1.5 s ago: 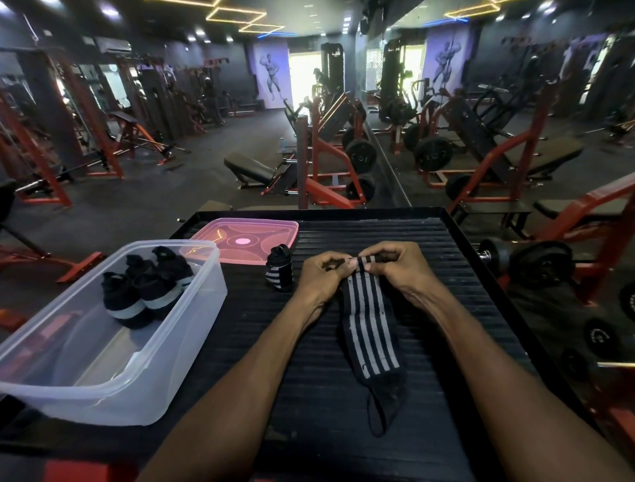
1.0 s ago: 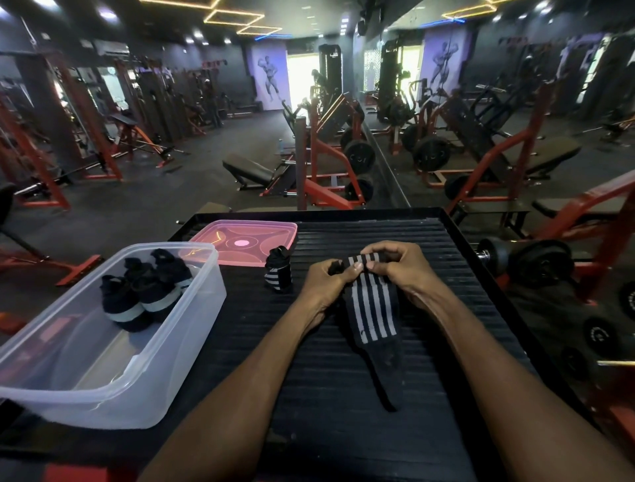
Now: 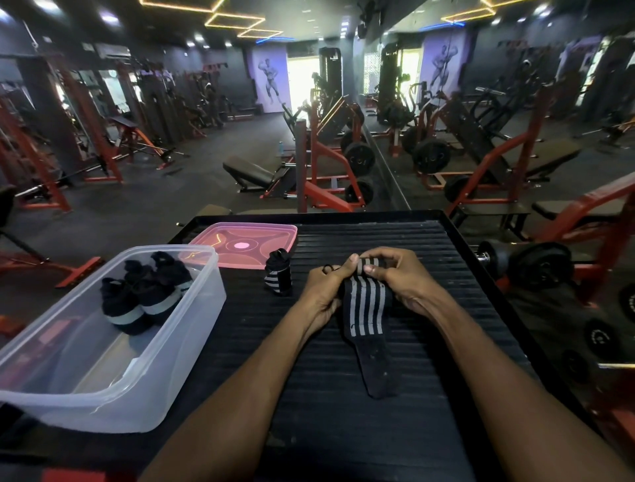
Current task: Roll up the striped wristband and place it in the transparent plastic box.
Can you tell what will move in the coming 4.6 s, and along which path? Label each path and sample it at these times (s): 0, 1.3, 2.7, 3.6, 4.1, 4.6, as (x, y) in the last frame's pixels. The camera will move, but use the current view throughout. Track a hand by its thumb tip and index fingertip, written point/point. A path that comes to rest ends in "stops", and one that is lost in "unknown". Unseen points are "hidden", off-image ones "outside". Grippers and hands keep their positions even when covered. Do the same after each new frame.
black wristband with grey stripes: (366, 303) (367, 288) (363, 279) (357, 266) (355, 266) (360, 261)
left hand: (361, 262)/(359, 270) (356, 264)/(357, 260) (356, 270)/(356, 262) (352, 277)/(355, 261) (354, 266)/(335, 256) (359, 274)/(339, 250)
right hand: (364, 269)/(360, 260) (369, 268)/(363, 256) (361, 266)/(357, 262) (362, 255)/(353, 265) (359, 279)/(363, 261) (355, 282)/(355, 272)

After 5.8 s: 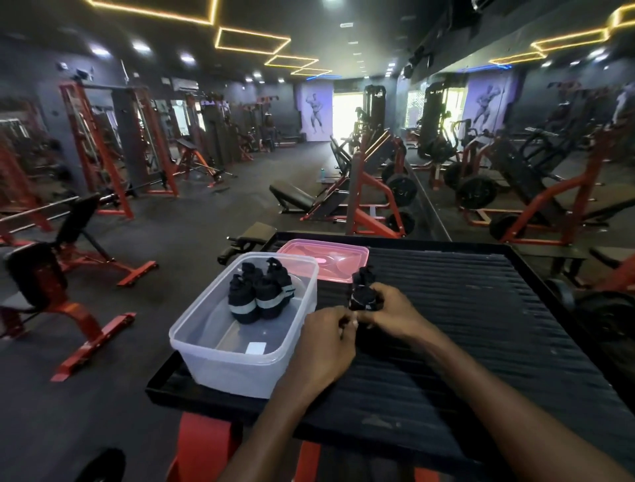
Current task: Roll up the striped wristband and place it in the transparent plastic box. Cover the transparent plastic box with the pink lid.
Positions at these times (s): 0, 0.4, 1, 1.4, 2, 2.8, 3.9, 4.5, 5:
black wristband with grey stripes: (363, 298) (303, 268) (228, 304) (223, 314) (225, 321) stops
rolled black wristband with grey stripes: (364, 276) (364, 276) (364, 276) (364, 276) (364, 276) (360, 283) (251, 300) (253, 304) hidden
left hand: (353, 319)/(359, 323) (261, 264)/(267, 265) (212, 302)/(219, 299) (208, 299)/(204, 291) (208, 269)/(216, 257) (297, 275)/(301, 279) (232, 293)/(230, 302) (239, 280)/(239, 288) (307, 250)/(309, 254)
right hand: (350, 320)/(357, 303) (296, 277)/(304, 256) (228, 315)/(233, 307) (228, 309)/(230, 309) (252, 293)/(251, 296) (352, 291)/(357, 274) (243, 310)/(250, 295) (253, 300)/(256, 296) (329, 260)/(328, 267)

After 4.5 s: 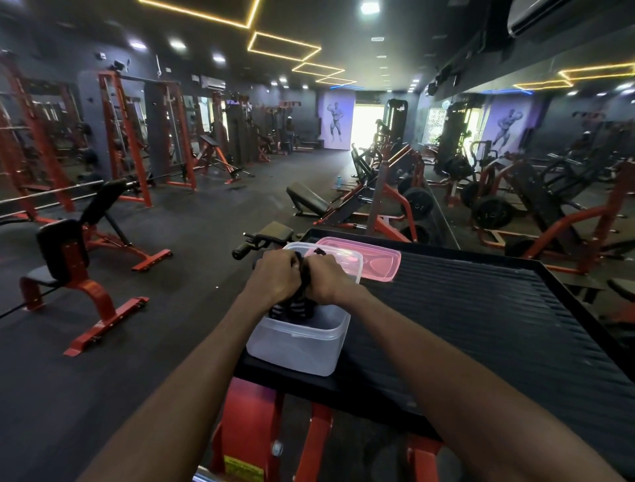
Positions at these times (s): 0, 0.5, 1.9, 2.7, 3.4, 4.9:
transparent plastic box: (304, 318) (304, 318) (304, 318) (304, 318) (304, 318) (370, 304)
pink plastic lid: (358, 258) (368, 259) (378, 235) (343, 237) (309, 276) (373, 261)
left hand: (294, 265)/(293, 272) (357, 243)/(358, 248) (363, 241)/(363, 247) (314, 232)/(314, 243) (271, 257)/(262, 253) (341, 247)/(335, 249)
right hand: (306, 284)/(308, 281) (374, 256)/(372, 262) (392, 216)/(400, 209) (383, 226)/(382, 229) (351, 265)/(355, 268) (414, 259)/(412, 260)

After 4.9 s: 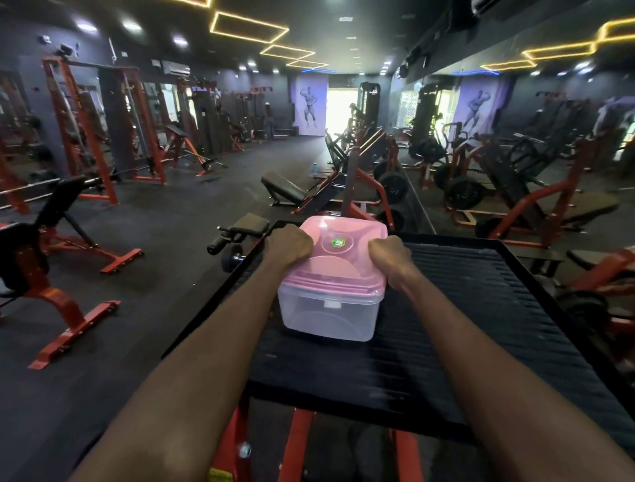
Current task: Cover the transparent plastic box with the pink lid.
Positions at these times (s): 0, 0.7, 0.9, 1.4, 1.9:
transparent plastic box: (332, 296) (397, 299) stops
pink plastic lid: (337, 251) (401, 259) stops
left hand: (301, 240)/(295, 241) (364, 252)/(357, 253) (365, 251)/(357, 255) (368, 252)/(360, 254) (372, 236)/(360, 232)
right hand: (374, 248)/(375, 248) (427, 250)/(434, 256) (419, 252)/(435, 254) (420, 252)/(439, 252) (415, 241)/(435, 238)

